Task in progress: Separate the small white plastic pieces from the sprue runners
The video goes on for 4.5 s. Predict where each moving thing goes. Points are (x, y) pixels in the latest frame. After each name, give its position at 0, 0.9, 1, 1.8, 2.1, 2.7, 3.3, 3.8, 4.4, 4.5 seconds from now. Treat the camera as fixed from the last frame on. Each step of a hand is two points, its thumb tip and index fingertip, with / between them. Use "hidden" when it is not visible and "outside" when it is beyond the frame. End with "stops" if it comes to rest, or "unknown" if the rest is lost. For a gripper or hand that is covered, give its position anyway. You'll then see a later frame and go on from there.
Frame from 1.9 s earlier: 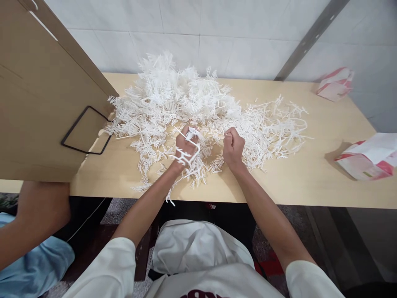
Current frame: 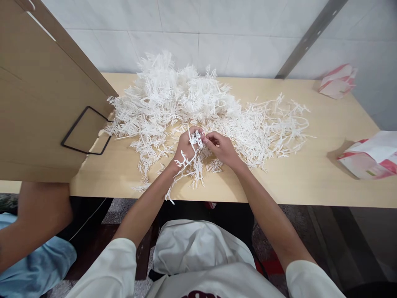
white branching plastic sprue: (192, 151) (191, 152) (191, 151) (197, 156) (197, 155) (196, 156) (195, 156) (202, 156) (194, 154) (196, 154)
left hand: (209, 137)/(204, 136) (212, 139)/(207, 135) (212, 139)/(208, 139) (210, 140)/(205, 143) (211, 141)/(205, 142) (213, 147)/(207, 145) (212, 145)/(207, 145) (205, 148)/(208, 144) (206, 134)/(203, 134) (210, 140)/(207, 137)
right hand: (202, 140)/(205, 143) (208, 138)/(209, 144) (209, 138)/(210, 143) (211, 138)/(214, 148) (212, 138)/(214, 147) (212, 142)/(214, 148) (213, 141)/(216, 149) (209, 138)/(216, 147) (216, 130)/(212, 128) (213, 131)/(209, 128)

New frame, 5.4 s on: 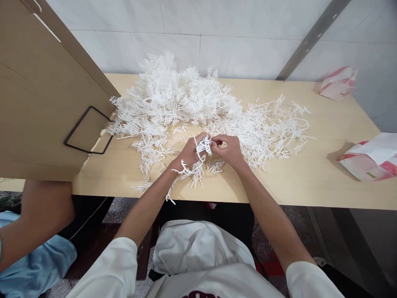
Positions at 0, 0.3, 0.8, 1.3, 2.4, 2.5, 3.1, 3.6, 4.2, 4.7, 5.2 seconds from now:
white branching plastic sprue: (198, 157) (197, 156) (203, 159) (200, 157) (187, 148) (191, 150) (211, 151) (220, 153) (218, 153) (204, 140) (212, 136)
left hand: (216, 149)/(212, 147) (216, 142)/(210, 142) (199, 147)/(209, 143) (208, 146)/(208, 143) (206, 129)/(200, 133) (209, 134)/(204, 133) (208, 143)/(214, 130) (211, 135)/(208, 130) (212, 137)/(203, 128) (198, 126)/(194, 127) (214, 141)/(209, 136)
right hand: (214, 144)/(210, 146) (217, 137)/(213, 142) (210, 145)/(215, 149) (212, 147)/(215, 152) (211, 134)/(207, 140) (211, 133)/(208, 129) (211, 133)/(211, 133) (212, 137)/(214, 140) (225, 131)/(219, 136) (211, 137)/(211, 133) (219, 132)/(218, 124)

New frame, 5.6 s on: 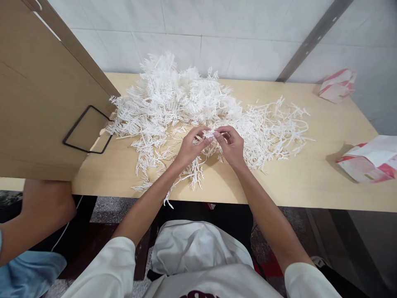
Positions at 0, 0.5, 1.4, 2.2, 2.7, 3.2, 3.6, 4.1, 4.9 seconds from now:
white branching plastic sprue: (209, 139) (208, 143) (206, 145) (206, 145) (206, 144) (204, 148) (206, 146) (202, 148) (203, 150)
left hand: (213, 139)/(207, 132) (211, 141)/(210, 138) (206, 141)/(207, 139) (204, 140)/(206, 139) (205, 138)/(205, 137) (205, 140)/(206, 141) (210, 135)/(206, 137) (209, 133)/(204, 137) (211, 135)/(205, 140)
right hand: (215, 134)/(215, 131) (211, 135)/(209, 132) (210, 136)/(209, 137) (211, 137)/(212, 136) (212, 135)/(208, 133) (209, 138)/(207, 139) (214, 133)/(210, 132) (204, 142)/(204, 138) (210, 146)/(209, 144)

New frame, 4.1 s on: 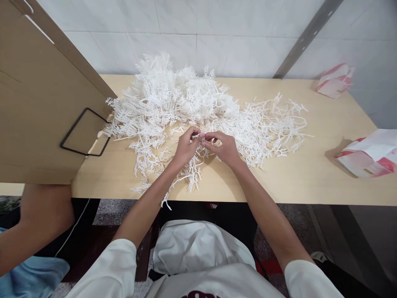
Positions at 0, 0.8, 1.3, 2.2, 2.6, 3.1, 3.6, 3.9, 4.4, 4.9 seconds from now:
white branching plastic sprue: (200, 147) (201, 149) (203, 149) (200, 152) (200, 153) (200, 156) (206, 152) (205, 151) (204, 152) (207, 151)
right hand: (202, 142)/(202, 137) (208, 145)/(207, 143) (208, 134)/(208, 133) (203, 138)/(204, 135) (205, 138)/(205, 140) (207, 138)/(206, 142) (208, 136)/(215, 135) (207, 138)/(208, 137) (212, 144)/(209, 144) (220, 131)/(215, 128)

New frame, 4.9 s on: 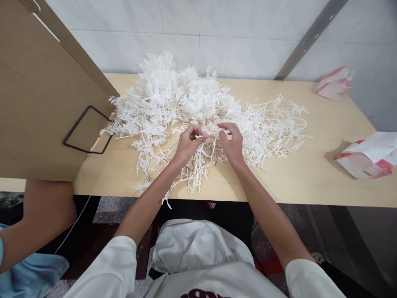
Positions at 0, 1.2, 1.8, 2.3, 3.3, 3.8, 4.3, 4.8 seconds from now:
left hand: (210, 134)/(202, 135) (209, 136)/(209, 138) (206, 137)/(206, 138) (203, 138)/(204, 139) (202, 137)/(202, 138) (203, 143)/(204, 132) (210, 135)/(208, 130) (206, 132)/(205, 133)
right hand: (222, 131)/(217, 128) (209, 136)/(209, 136) (208, 136)/(209, 133) (208, 138)/(209, 142) (210, 135)/(209, 136) (201, 145)/(201, 139) (219, 129)/(217, 133) (209, 136)/(208, 134)

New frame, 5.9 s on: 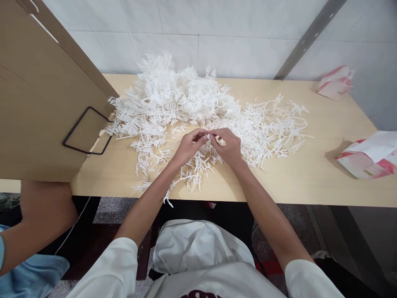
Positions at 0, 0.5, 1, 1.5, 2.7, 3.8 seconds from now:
left hand: (209, 138)/(210, 134) (208, 140)/(210, 139) (205, 139)/(207, 139) (206, 137)/(207, 137) (199, 134)/(199, 135) (209, 139)/(205, 143)
right hand: (212, 135)/(208, 133) (212, 137)/(208, 137) (210, 132)/(207, 134) (209, 138)/(208, 136) (223, 135)/(221, 136) (211, 140)/(209, 139)

